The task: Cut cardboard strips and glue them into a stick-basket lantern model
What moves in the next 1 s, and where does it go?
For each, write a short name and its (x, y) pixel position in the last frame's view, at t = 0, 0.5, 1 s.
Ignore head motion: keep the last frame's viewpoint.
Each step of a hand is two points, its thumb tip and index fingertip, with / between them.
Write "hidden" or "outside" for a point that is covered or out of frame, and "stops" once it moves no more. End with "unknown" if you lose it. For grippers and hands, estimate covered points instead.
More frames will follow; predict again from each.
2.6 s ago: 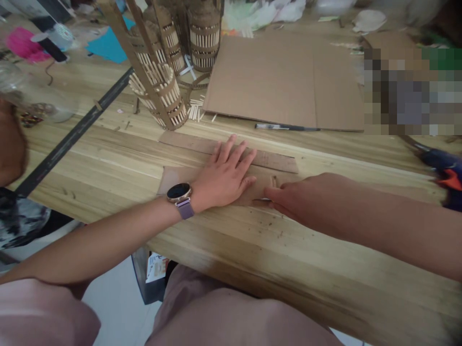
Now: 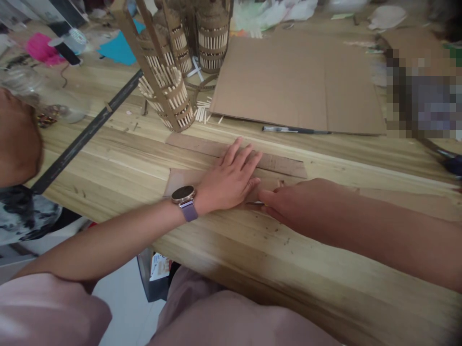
yellow utility knife: (258, 204) (254, 205) (324, 210)
right hand: (281, 204)/(270, 207) (293, 201)/(265, 205) (335, 213)/(322, 214)

